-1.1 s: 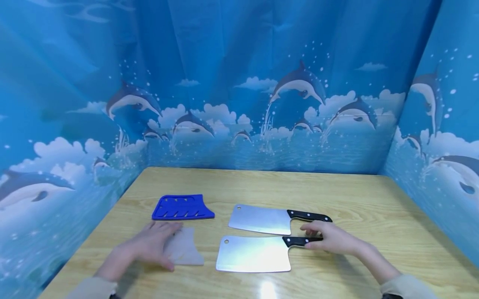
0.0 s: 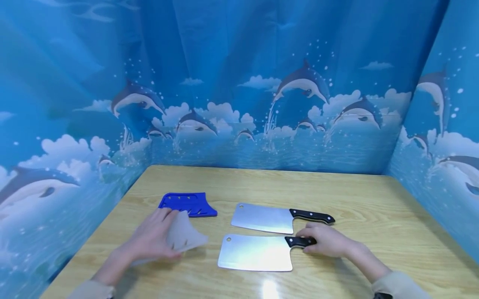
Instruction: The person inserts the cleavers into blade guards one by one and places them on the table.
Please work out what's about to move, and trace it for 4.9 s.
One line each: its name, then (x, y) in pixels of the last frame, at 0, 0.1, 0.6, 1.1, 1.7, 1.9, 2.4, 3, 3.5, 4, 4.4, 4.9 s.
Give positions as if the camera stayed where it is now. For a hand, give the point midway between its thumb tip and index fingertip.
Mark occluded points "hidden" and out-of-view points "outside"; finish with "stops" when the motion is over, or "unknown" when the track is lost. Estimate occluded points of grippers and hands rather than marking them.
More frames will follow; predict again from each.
steel cleaver with black handle: (268, 252) (269, 252) (274, 245) (270, 226) (268, 224) (268, 225) (270, 225) (269, 224) (268, 234) (271, 249) (273, 248) (273, 252)
translucent white blade guard: (174, 238) (176, 236) (187, 233) (197, 233) (200, 234) (201, 234) (203, 234) (206, 233) (204, 234) (204, 244) (205, 242) (209, 247)
left hand: (179, 233) (181, 232) (194, 229) (205, 230) (209, 231) (210, 232) (212, 232) (215, 231) (212, 232) (214, 243) (216, 242) (218, 248)
right hand: (299, 244) (300, 245) (299, 239) (299, 226) (296, 223) (297, 224) (298, 225) (297, 225) (293, 231) (296, 239) stops

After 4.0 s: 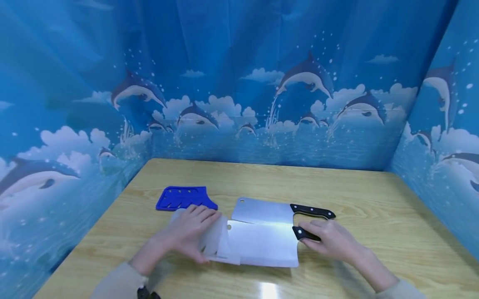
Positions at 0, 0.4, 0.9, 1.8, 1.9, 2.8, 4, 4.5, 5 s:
steel cleaver with black handle: (272, 244) (274, 243) (274, 247) (279, 254) (276, 254) (258, 243) (247, 235) (247, 237) (244, 247)
translucent white blade guard: (205, 238) (206, 237) (210, 242) (216, 246) (217, 246) (230, 243) (232, 235) (232, 236) (229, 247)
left hand: (215, 238) (217, 236) (219, 243) (215, 245) (216, 244) (229, 240) (232, 235) (232, 236) (226, 247)
right hand: (298, 234) (299, 231) (301, 234) (306, 247) (303, 245) (285, 240) (273, 234) (273, 236) (268, 245)

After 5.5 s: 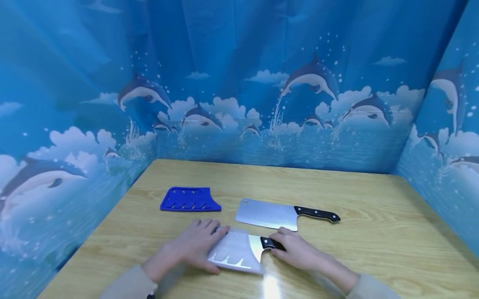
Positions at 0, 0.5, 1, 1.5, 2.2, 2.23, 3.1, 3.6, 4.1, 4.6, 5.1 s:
blue blade guard: (189, 199) (189, 199) (189, 199) (189, 199) (189, 199) (189, 199) (193, 203) (193, 204) (188, 207) (184, 211) (189, 215)
left hand: (225, 249) (225, 247) (225, 246) (211, 230) (188, 196) (188, 196) (191, 203) (191, 204) (186, 204) (182, 208) (186, 213)
right hand: (269, 245) (269, 244) (269, 243) (283, 234) (316, 208) (317, 208) (316, 214) (313, 214) (312, 214) (309, 215) (308, 216)

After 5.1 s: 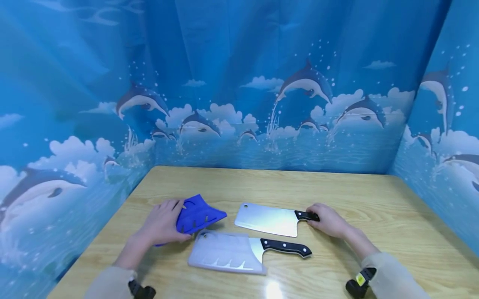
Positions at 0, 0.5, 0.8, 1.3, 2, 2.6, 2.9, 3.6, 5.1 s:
steel cleaver with black handle: (277, 220) (285, 220) (287, 216) (280, 211) (276, 213) (280, 209) (280, 210) (278, 209) (279, 239)
blue blade guard: (189, 219) (200, 219) (206, 221) (213, 223) (217, 227) (216, 226) (217, 227) (219, 223) (216, 241)
left hand: (186, 218) (198, 220) (204, 221) (210, 225) (214, 227) (213, 227) (214, 227) (216, 224) (208, 240)
right hand: (307, 218) (310, 219) (313, 217) (307, 212) (304, 213) (308, 212) (308, 213) (306, 212) (304, 229)

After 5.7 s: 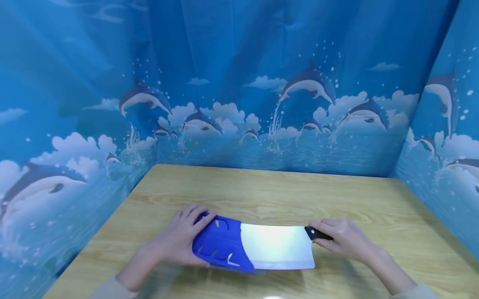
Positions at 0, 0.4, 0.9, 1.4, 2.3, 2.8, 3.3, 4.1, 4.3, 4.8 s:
steel cleaver with black handle: (284, 246) (289, 259) (296, 270) (286, 269) (275, 263) (277, 263) (263, 260) (258, 243) (258, 236) (255, 219)
blue blade guard: (220, 243) (218, 253) (218, 262) (222, 262) (226, 259) (226, 259) (248, 262) (245, 244) (244, 238) (241, 220)
left hand: (214, 240) (213, 249) (215, 256) (218, 259) (221, 254) (224, 256) (241, 259) (243, 245) (240, 237) (231, 216)
right hand: (310, 236) (314, 249) (325, 259) (316, 264) (306, 260) (305, 260) (291, 257) (287, 242) (288, 234) (285, 216)

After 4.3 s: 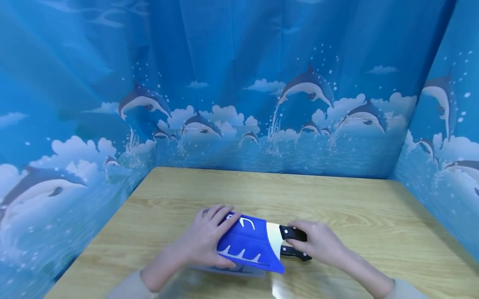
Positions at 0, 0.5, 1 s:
steel cleaver with black handle: (257, 238) (254, 221) (253, 206)
blue blade guard: (242, 240) (240, 222) (241, 206)
left hand: (239, 239) (230, 218) (232, 205)
right hand: (287, 236) (284, 218) (293, 204)

